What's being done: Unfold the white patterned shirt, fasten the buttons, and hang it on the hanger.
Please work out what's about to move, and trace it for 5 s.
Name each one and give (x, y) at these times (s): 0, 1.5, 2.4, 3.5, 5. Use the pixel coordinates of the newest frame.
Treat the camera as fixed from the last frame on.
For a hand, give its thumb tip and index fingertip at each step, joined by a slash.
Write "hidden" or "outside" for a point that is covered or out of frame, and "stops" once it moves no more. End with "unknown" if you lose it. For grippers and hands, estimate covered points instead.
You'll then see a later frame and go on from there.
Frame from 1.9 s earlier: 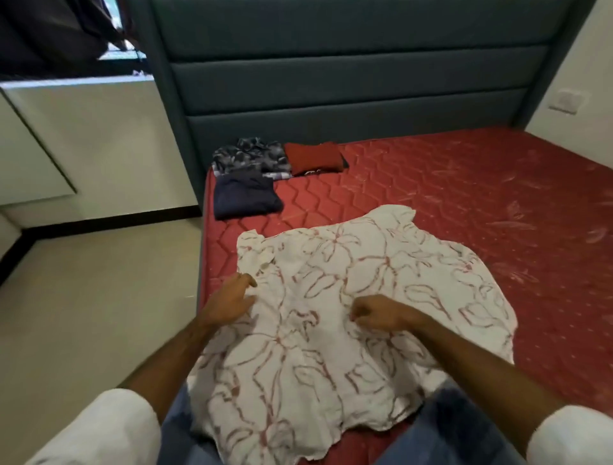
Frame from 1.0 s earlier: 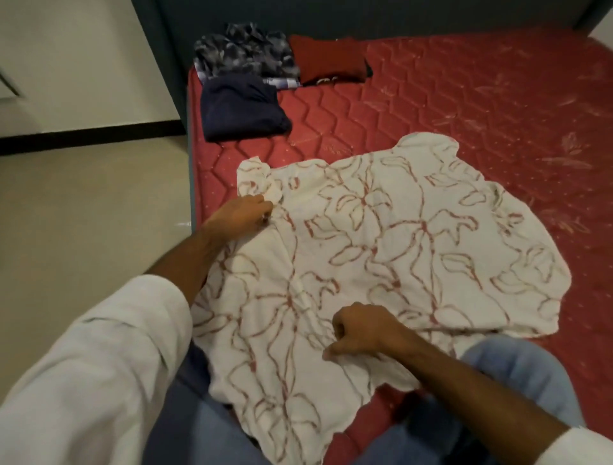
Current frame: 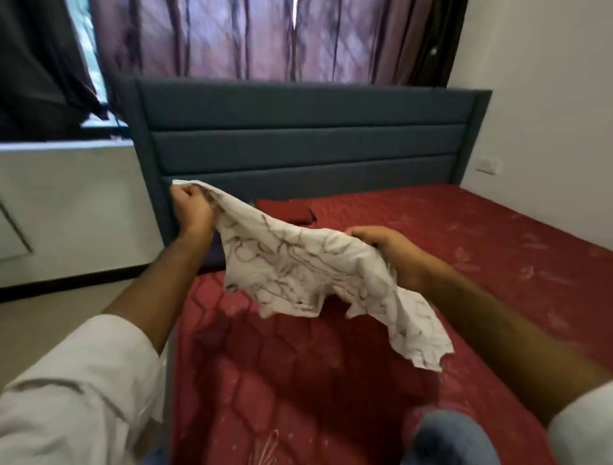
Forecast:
white shirt with red floral pattern: (321, 268) (357, 314) (333, 314) (329, 334) (329, 305)
left hand: (187, 183)/(188, 183) (383, 260)/(389, 254) (346, 379)/(348, 366) (298, 297)/(303, 287) (295, 230)/(295, 229)
right hand: (344, 235)/(331, 245) (444, 321)/(444, 320) (401, 367)/(387, 360) (345, 296)/(334, 280) (343, 250)/(345, 249)

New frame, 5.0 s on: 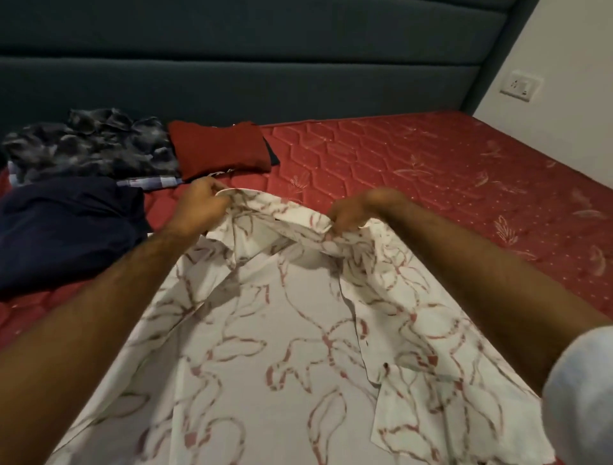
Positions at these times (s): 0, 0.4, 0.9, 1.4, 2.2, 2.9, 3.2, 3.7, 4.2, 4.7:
white shirt with red floral pattern: (302, 350) (306, 352) (321, 388) (304, 445) outside (353, 385) (364, 389) (363, 406) (362, 405) outside
left hand: (231, 198)/(232, 196) (244, 235)/(247, 197) outside/(25, 447) outside outside outside outside outside outside outside
right hand: (330, 240)/(333, 235) (339, 235)/(336, 200) outside outside outside outside outside outside outside outside

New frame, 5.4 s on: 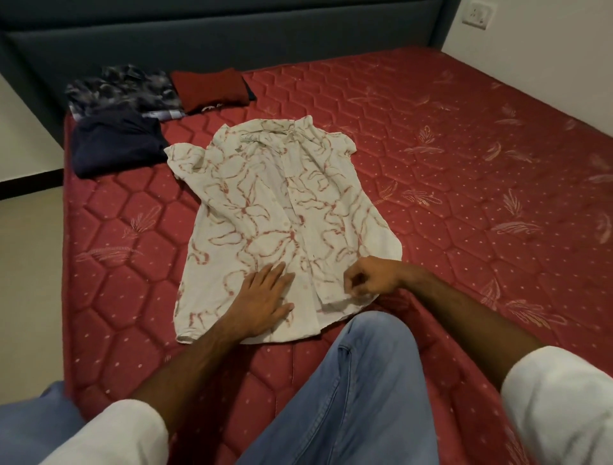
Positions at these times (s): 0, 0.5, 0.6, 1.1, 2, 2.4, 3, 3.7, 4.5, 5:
left hand: (292, 303)/(288, 276) (307, 288)/(304, 282) (308, 288)/(306, 286) (307, 282)/(304, 281) (300, 283)/(302, 281) (304, 283)/(302, 279) (304, 282)/(302, 280) (301, 287)/(292, 276) (299, 283)/(294, 276) (295, 287)/(286, 277)
right hand: (357, 297)/(350, 300) (309, 268)/(318, 258) (310, 266)/(323, 255) (320, 275)/(322, 277) (322, 281)/(314, 280) (326, 279)/(318, 278) (321, 283)/(314, 278) (309, 291)/(311, 284) (311, 282)/(323, 287) (303, 291)/(311, 288)

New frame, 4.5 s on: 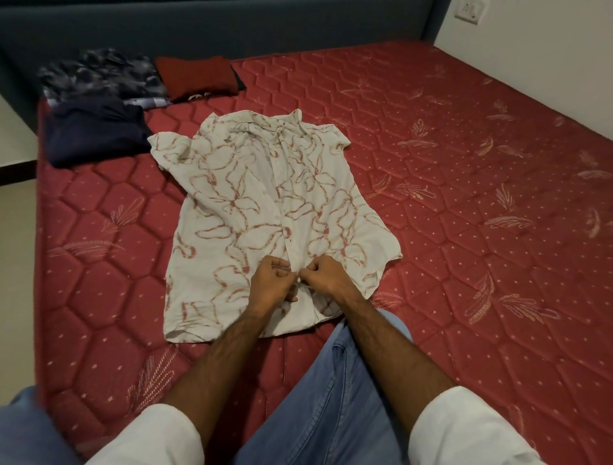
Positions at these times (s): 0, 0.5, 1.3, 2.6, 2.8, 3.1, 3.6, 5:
left hand: (291, 277)/(285, 270) (286, 282)/(277, 271) (268, 240)/(273, 235) (288, 244)/(288, 244) (288, 242)/(287, 241) (287, 242)/(287, 240) (287, 242)/(287, 240) (282, 244)/(272, 235)
right hand: (303, 276)/(316, 282) (295, 286)/(303, 282) (286, 243)/(296, 235) (295, 237)/(304, 235) (292, 239)/(296, 239) (296, 233)/(299, 231) (293, 242)/(294, 241) (290, 241)/(292, 242)

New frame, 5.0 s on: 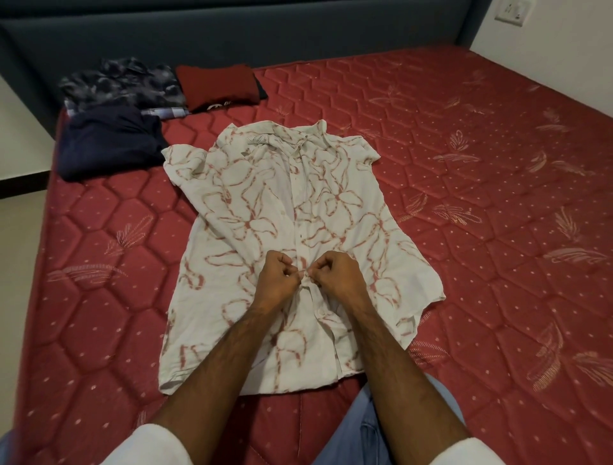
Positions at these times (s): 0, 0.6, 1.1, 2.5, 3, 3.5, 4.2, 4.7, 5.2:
left hand: (300, 274)/(289, 263) (287, 241)/(292, 240) (284, 244)/(294, 244) (295, 238)/(295, 239) (295, 237)/(294, 239) (294, 235)/(294, 237) (293, 234)/(293, 236) (289, 237)/(280, 232) (290, 238)/(281, 229)
right hand: (309, 272)/(312, 274) (304, 243)/(310, 234) (293, 240)/(307, 230) (309, 229)/(313, 235) (302, 239)/(306, 237) (300, 238)/(300, 237) (295, 238)/(300, 238) stops

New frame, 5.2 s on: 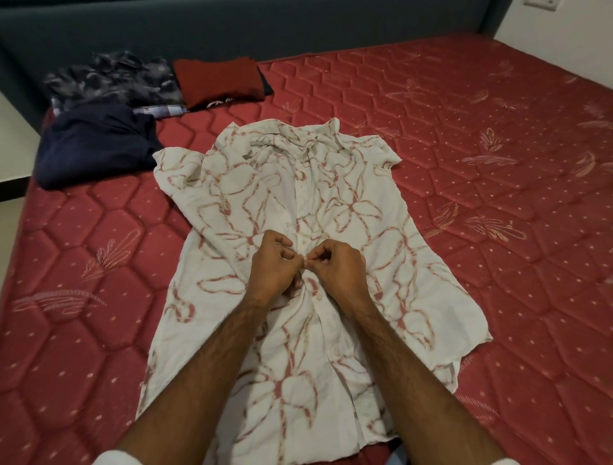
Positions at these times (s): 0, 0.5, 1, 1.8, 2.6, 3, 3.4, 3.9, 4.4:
left hand: (298, 259)/(287, 248) (301, 256)/(291, 244) (291, 228)/(288, 225) (290, 222)/(288, 220) (290, 226)/(291, 225) (290, 224)/(290, 224) (290, 217)/(290, 227) (284, 223)/(281, 225) (284, 228)/(273, 221)
right hand: (301, 261)/(308, 262) (318, 256)/(314, 252) (296, 223)/(311, 216) (315, 211)/(317, 215) (300, 222)/(300, 223) (300, 222)/(296, 225) (293, 224)/(298, 226) (293, 226)/(295, 227) (297, 228)/(296, 225)

